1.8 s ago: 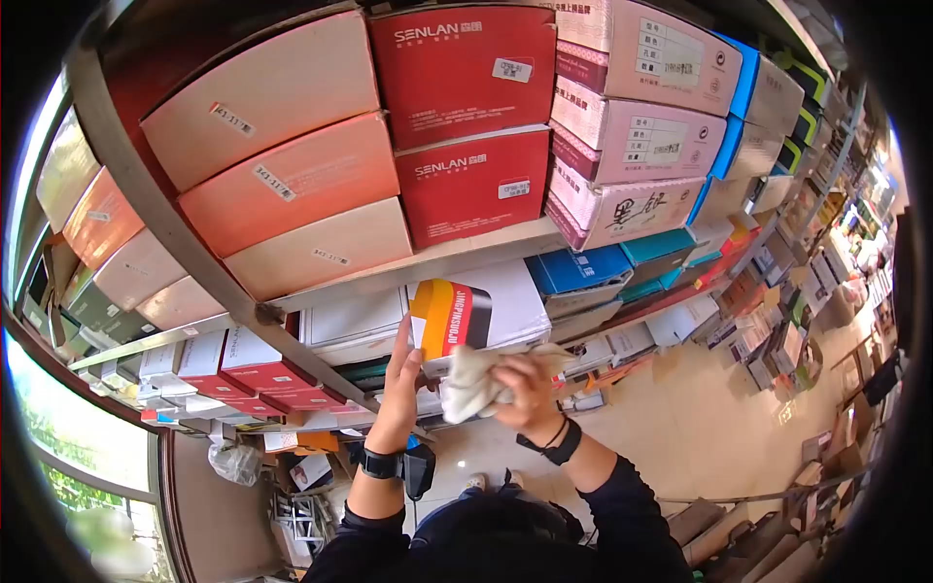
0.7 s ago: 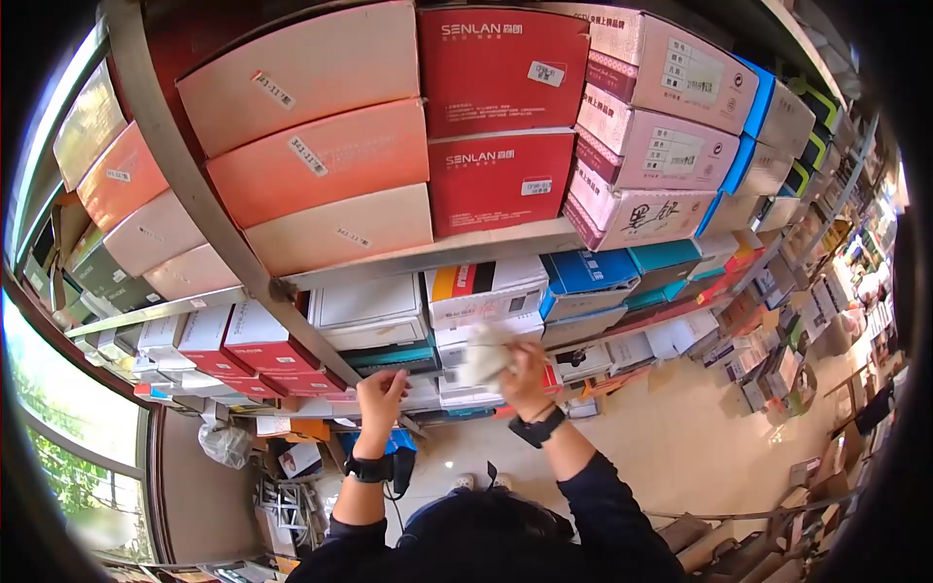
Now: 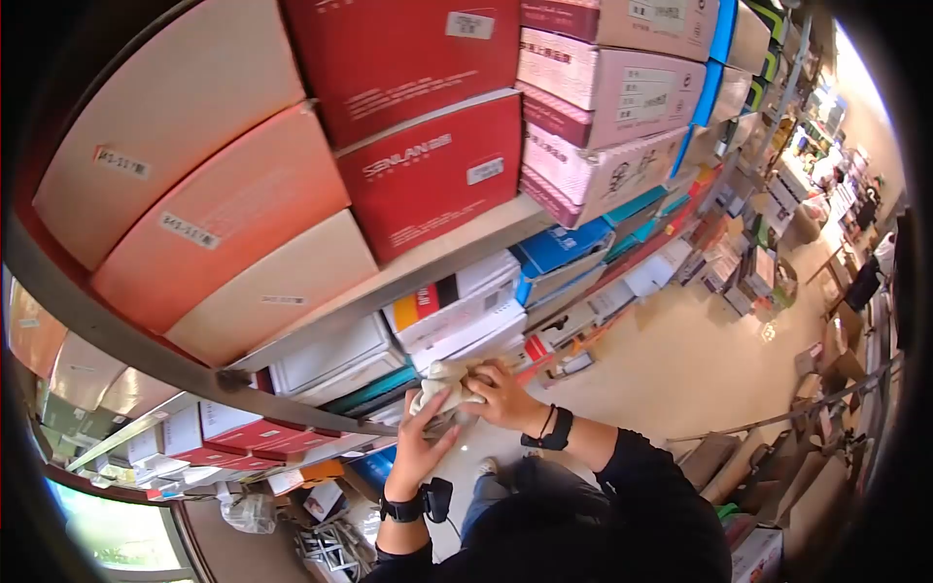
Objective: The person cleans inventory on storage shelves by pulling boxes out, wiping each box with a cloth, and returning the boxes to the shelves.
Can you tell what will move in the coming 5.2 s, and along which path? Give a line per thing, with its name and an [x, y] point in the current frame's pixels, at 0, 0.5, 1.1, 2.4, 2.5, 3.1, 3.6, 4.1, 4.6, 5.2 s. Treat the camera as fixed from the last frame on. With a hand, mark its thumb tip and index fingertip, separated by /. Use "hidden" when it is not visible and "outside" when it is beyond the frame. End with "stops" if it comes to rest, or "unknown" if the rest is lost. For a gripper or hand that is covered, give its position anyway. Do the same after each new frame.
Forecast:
off-white cleaning cloth: [445, 388] [628, 276] [601, 316] [719, 286] [644, 289] [571, 230] [572, 231] [657, 345] [627, 313] [652, 274]
blue-lidded gray shoebox: [561, 255] [561, 255] [548, 251] [573, 274] [571, 267] [581, 281] [581, 279] [574, 277] [575, 269] [544, 270]
left hand: [457, 428]/[449, 390] [549, 325]/[514, 289] [553, 321]/[504, 304] [582, 343]/[534, 317] [587, 347]/[536, 318] [587, 347]/[534, 320] [585, 345]/[536, 324] [573, 335]/[531, 321] [567, 318]/[558, 320] [531, 313]/[529, 318]
right hand: [473, 408]/[459, 403] [638, 286]/[648, 234] [616, 312]/[590, 244] [744, 307]/[737, 282] [671, 301]/[658, 309] [599, 238]/[571, 227] [603, 232]/[578, 230] [671, 371]/[673, 349] [630, 337]/[638, 324] [651, 308]/[665, 281]

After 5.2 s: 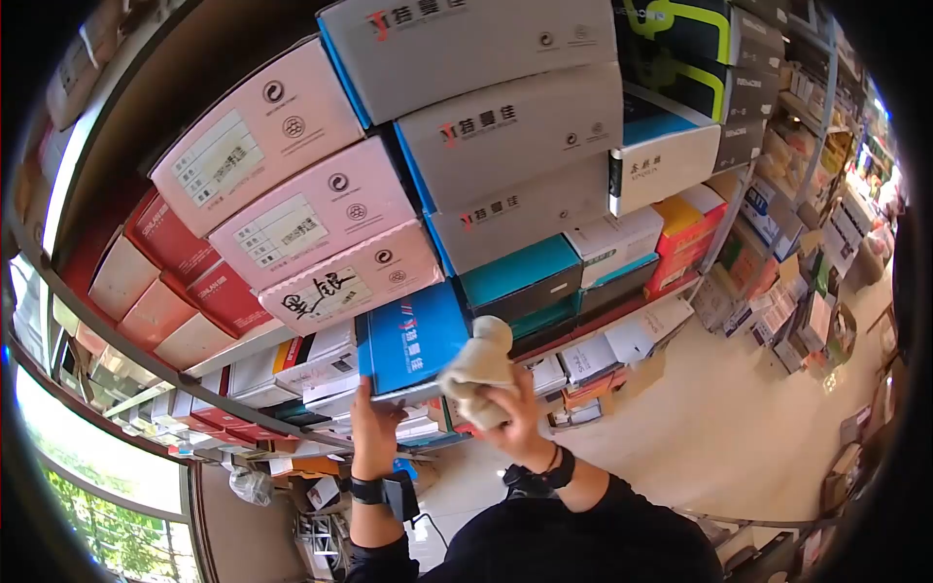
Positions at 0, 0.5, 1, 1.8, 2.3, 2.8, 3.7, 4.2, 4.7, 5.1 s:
off-white cleaning cloth: [478, 373] [487, 340] [540, 349] [565, 420] [508, 396] [666, 331] [559, 288] [533, 275] [498, 289] [518, 283]
black shoebox with turquoise lid: [522, 277] [522, 277] [521, 276] [535, 309] [533, 304] [536, 311] [528, 328] [530, 329] stops
left hand: [362, 382]/[379, 384] [432, 392]/[438, 382] [492, 339]/[481, 290] [474, 360]/[503, 358] [492, 346]/[519, 356] [491, 347]/[507, 340] [515, 373]/[497, 348] [517, 381]/[495, 351] [516, 382]/[502, 359] [512, 380]/[498, 359]
right hand: [476, 408]/[484, 386] [494, 376]/[498, 338] [559, 328]/[538, 314] [590, 419]/[575, 398] [502, 397]/[519, 360] [662, 343]/[711, 319] [570, 327]/[536, 316] [539, 293]/[502, 273] [509, 304]/[476, 295] [528, 297]/[496, 280]

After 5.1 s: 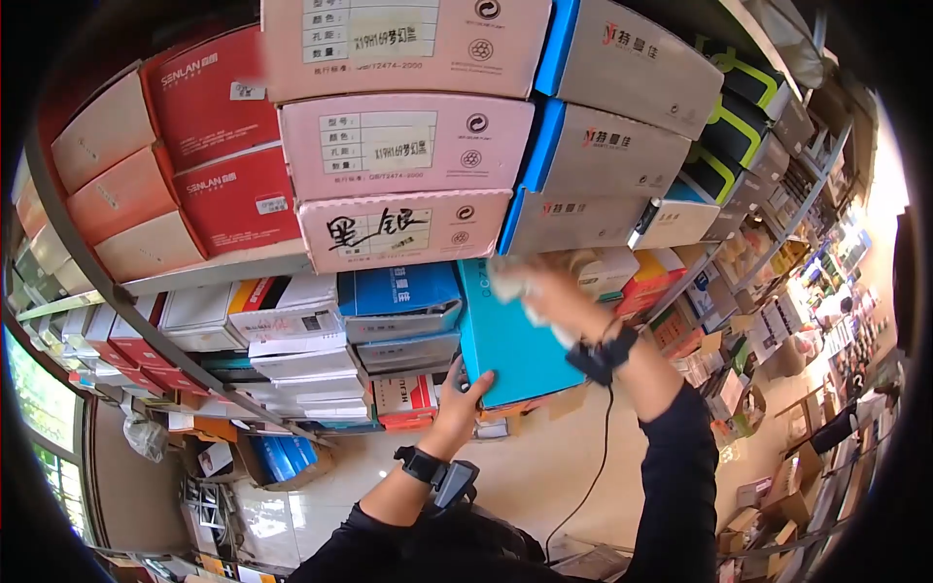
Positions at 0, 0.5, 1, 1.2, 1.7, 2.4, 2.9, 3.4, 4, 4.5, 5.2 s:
off-white cleaning cloth: [522, 283] [572, 339] [580, 377] [584, 362] [569, 417] [483, 322] [457, 329] [541, 349] [506, 341] [521, 337] [527, 353]
black shoebox with turquoise lid: [516, 334] [518, 329] [526, 315] [522, 317] [543, 322] [397, 301] [395, 292] stops
left hand: [492, 372]/[469, 353] [486, 370]/[468, 353] [487, 346]/[483, 346] [494, 344]/[485, 343] [498, 353]/[484, 345] [350, 330]/[341, 317] [375, 339]/[376, 343] [507, 352]/[486, 311] [484, 351]/[475, 310] [476, 348]/[444, 305] [491, 352]/[458, 306]
right hand: [526, 298]/[503, 274] [579, 374]/[572, 349] [552, 383]/[559, 376] [573, 369]/[586, 355] [598, 385]/[597, 367] [467, 327]/[484, 305] [418, 353]/[407, 334] [542, 335]/[566, 297] [499, 341]/[505, 298] [513, 338]/[517, 294] [523, 346]/[535, 304]

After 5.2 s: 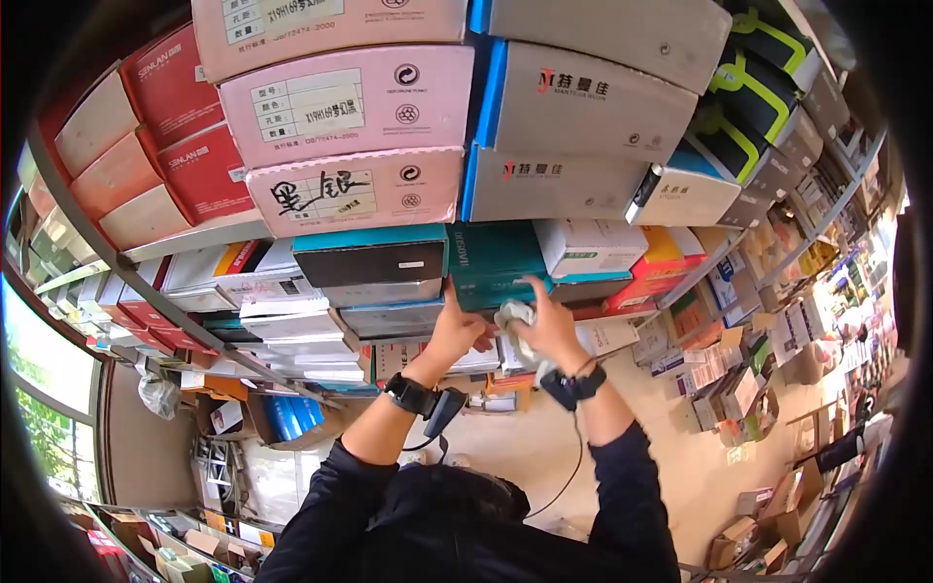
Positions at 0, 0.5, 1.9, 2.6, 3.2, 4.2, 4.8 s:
off-white cleaning cloth: [518, 329] [504, 346] [508, 359] [508, 361] [538, 409] [504, 351] [498, 285]
teal HAOSUO shoebox: [496, 265] [495, 268] [495, 261] [499, 261] [516, 294] [499, 299] [500, 318]
left hand: [478, 325]/[448, 274] [480, 339]/[447, 301] [502, 292]/[519, 257] [503, 287]/[526, 255] [520, 377]/[550, 351] [470, 381]/[455, 345] [472, 386]/[458, 340]
right hand: [513, 322]/[531, 278] [507, 330]/[543, 290] [526, 325]/[511, 311] [515, 336]/[506, 304] [552, 388]/[536, 370] [473, 397]/[461, 357] [473, 315]/[460, 282]

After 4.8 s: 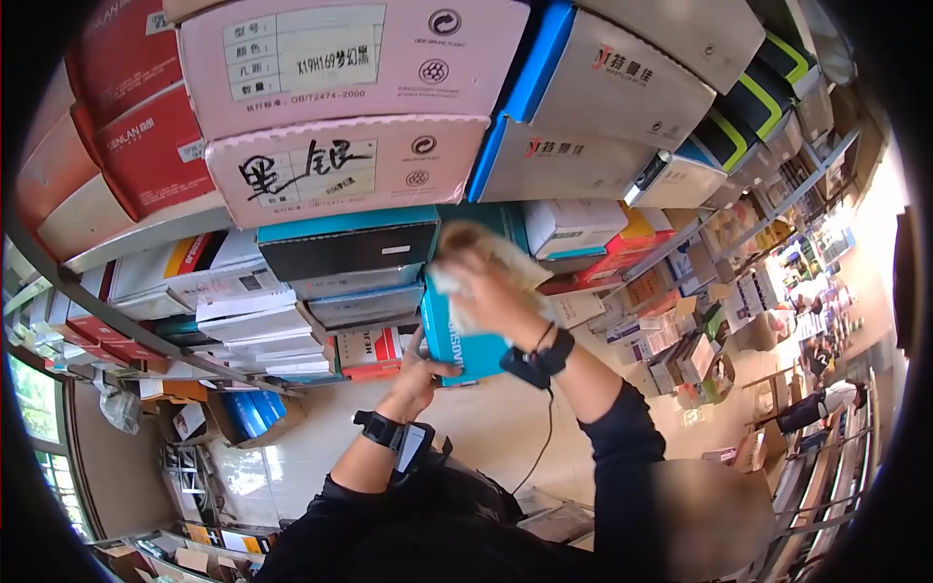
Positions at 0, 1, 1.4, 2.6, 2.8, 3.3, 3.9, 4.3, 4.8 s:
off-white cleaning cloth: [481, 265] [529, 312] [536, 350] [561, 339] [587, 332] [527, 377] [457, 333] [425, 321] [518, 330]
black shoebox with turquoise lid: [350, 245] [350, 245] [350, 245] [350, 245] [350, 245] [350, 245] [350, 245] [351, 240] [497, 244]
teal HAOSUO shoebox: [481, 299] [472, 287] [480, 291] [498, 280] [505, 282] [491, 278] [490, 263] stops
left hand: [457, 372]/[434, 323] [472, 372]/[444, 334] [465, 362]/[448, 338] [448, 311]/[460, 320] [461, 309]/[466, 317] [444, 316]/[449, 318] [331, 340]/[336, 323] [310, 285]/[271, 220] [447, 298]/[449, 240]
right hand: [455, 298]/[441, 264] [505, 337]/[508, 300] [524, 373]/[533, 339] [516, 351]/[537, 337] [594, 333]/[589, 309] [547, 358]/[534, 345] [486, 294]/[476, 290] [427, 304]/[433, 222] [544, 308]/[536, 262]

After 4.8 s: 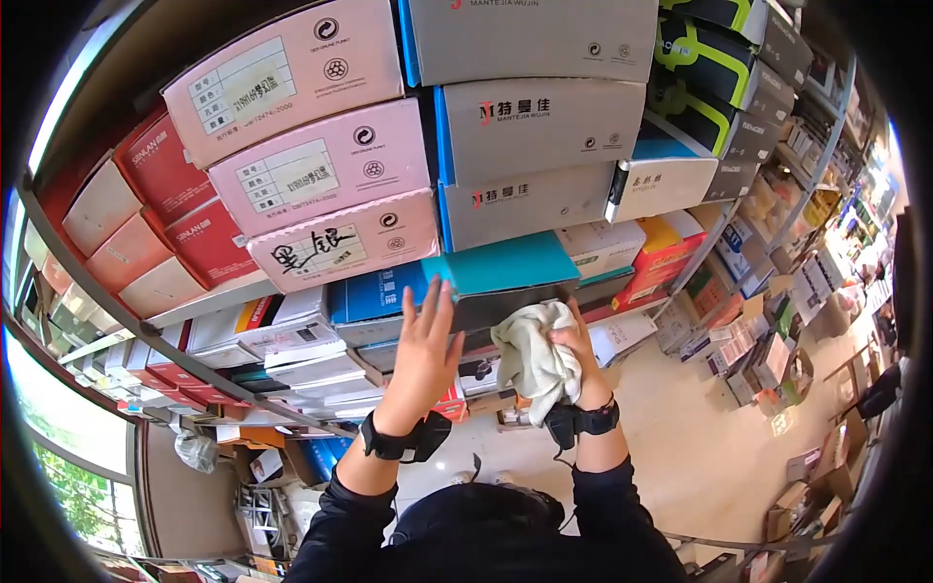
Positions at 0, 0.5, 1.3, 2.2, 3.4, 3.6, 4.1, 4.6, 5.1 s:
off-white cleaning cloth: [536, 357] [541, 333] [507, 314] [643, 304] [677, 326] [722, 293] [713, 280] [628, 308] [636, 262]
white shoebox with green logo: [602, 246] [602, 246] [602, 246] [607, 248] [618, 264] [621, 264] [626, 282] [622, 280] [615, 285]
left hand: [458, 334]/[446, 285] [457, 331]/[467, 315] [467, 363]/[474, 352] [589, 307]/[557, 269] [579, 314]/[557, 300] [587, 284]/[574, 281] [608, 337]/[567, 303] [601, 344]/[568, 310] [604, 347]/[575, 316]
right hand: [555, 333]/[550, 292] [542, 332]/[576, 290] [493, 337]/[478, 328] [649, 291]/[632, 249] [689, 322]/[675, 277] [747, 279]/[734, 256] [743, 258]/[731, 247] [625, 369]/[617, 323] [633, 319]/[628, 285]

